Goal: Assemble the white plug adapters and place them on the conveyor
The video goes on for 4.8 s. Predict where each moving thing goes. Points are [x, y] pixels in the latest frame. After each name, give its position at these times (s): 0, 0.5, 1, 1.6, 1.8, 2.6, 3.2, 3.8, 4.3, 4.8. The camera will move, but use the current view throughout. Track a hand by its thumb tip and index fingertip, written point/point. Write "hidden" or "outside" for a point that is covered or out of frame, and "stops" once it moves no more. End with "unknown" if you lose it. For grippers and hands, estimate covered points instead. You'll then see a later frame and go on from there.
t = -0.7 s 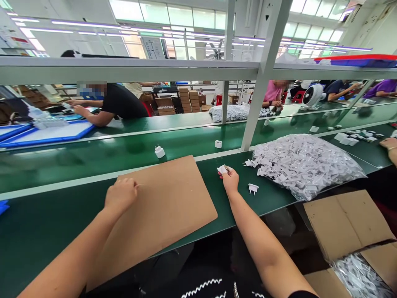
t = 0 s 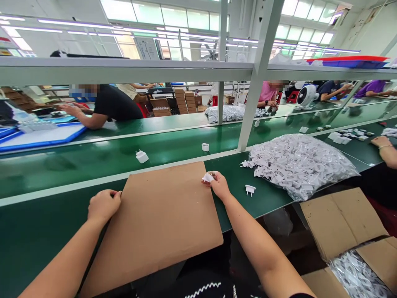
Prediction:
white adapter housing: [205, 147] [205, 147] [194, 143] [185, 201] [170, 199] [158, 199] [158, 196] [161, 194] [180, 196] [193, 195]
white two-pin plug cap: [208, 178] [206, 181] [205, 183] [207, 180] [205, 179] [191, 192] [190, 193] [192, 195] stops
brown cardboard sheet: [163, 217] [167, 210] stops
left hand: [120, 192]/[116, 196] [178, 158]/[178, 154] [197, 149]/[192, 145] [192, 200]/[199, 183] [196, 200]/[196, 187] [194, 199]/[191, 196] [194, 199]/[191, 196] [194, 200]/[193, 198] [194, 199]/[197, 189] [193, 197]/[196, 194]
right hand: [205, 176]/[206, 175] [202, 180]/[205, 179] [201, 181]/[205, 181] [204, 178]/[207, 176] [201, 179]/[204, 175] [189, 189]/[190, 185] [190, 191]/[188, 189] [194, 193]/[191, 192] [191, 195]/[190, 192] [188, 195]/[195, 188]

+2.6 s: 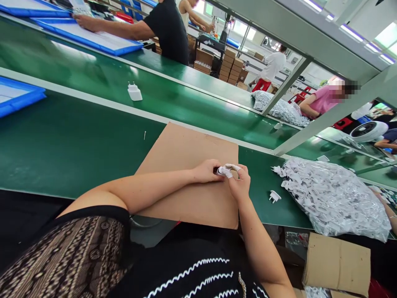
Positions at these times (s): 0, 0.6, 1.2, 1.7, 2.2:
white adapter housing: [219, 171] [220, 169] [227, 172] [241, 181] [241, 180]
left hand: [225, 180]/[221, 175] [225, 179]/[222, 175] [225, 181]/[222, 178] [227, 180]/[229, 172] [223, 177]/[224, 174]
right hand: [227, 170]/[227, 166] [226, 171]/[224, 168] [226, 174]/[225, 172] [221, 174]/[222, 171] [219, 172]/[227, 169]

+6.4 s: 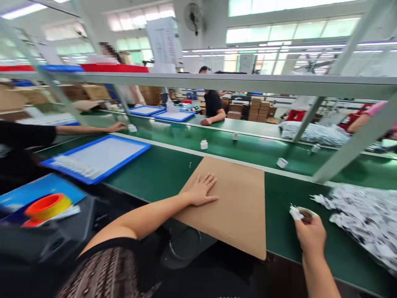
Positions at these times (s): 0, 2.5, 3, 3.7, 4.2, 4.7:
white two-pin plug cap: [296, 214] [287, 214] [287, 215] [269, 203] [267, 200] [259, 201]
white adapter housing: [282, 163] hidden hidden [265, 211] [268, 213] [264, 213]
right hand: [295, 211]/[300, 211] [283, 216]/[292, 210] [286, 213]/[288, 211] [266, 199]/[270, 195] [265, 197]/[267, 188] [264, 203]/[255, 197]

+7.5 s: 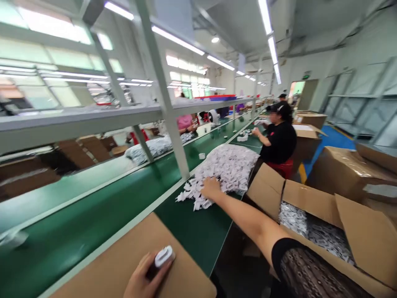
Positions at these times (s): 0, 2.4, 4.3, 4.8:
white adapter housing: [164, 257] [106, 217] hidden hidden
left hand: [170, 259]/[169, 252] [117, 219]/[95, 223] unknown
right hand: [202, 189]/[205, 181] [166, 229]/[166, 221] [180, 227]/[172, 221] [173, 229]/[168, 223]

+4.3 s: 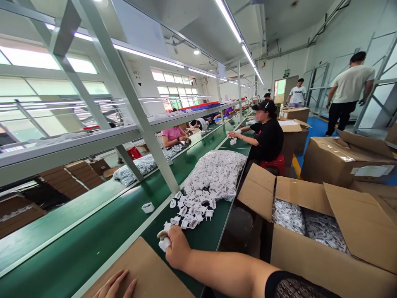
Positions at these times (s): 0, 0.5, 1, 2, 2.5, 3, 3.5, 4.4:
white adapter housing: [148, 208] [148, 208] [148, 208] [106, 243] [93, 269] outside outside outside
white two-pin plug cap: [164, 243] [163, 247] [159, 260] [154, 262] [154, 258] [155, 255] [143, 273] [135, 294]
right hand: [169, 246]/[159, 241] [162, 250]/[155, 244] [158, 263]/[151, 254] [154, 267]/[152, 261] [156, 263]/[153, 252] [151, 258]/[153, 251] [132, 284]/[138, 269] [144, 283]/[131, 297]

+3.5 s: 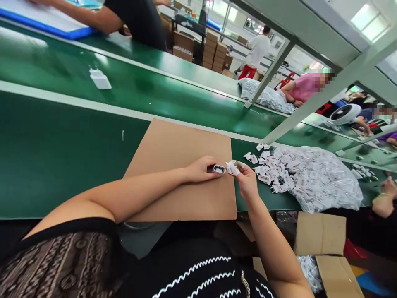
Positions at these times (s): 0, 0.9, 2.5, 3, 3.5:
white adapter housing: [219, 169] [209, 167] hidden [250, 136] [250, 136]
white two-pin plug cap: [233, 169] [222, 170] hidden hidden hidden
white two-pin plug cap: hidden hidden [240, 159] [239, 162] [233, 163]
right hand: [230, 167]/[230, 162] [228, 172]/[220, 168] [237, 166]/[239, 160] [239, 167]/[240, 161] [233, 168]/[233, 162]

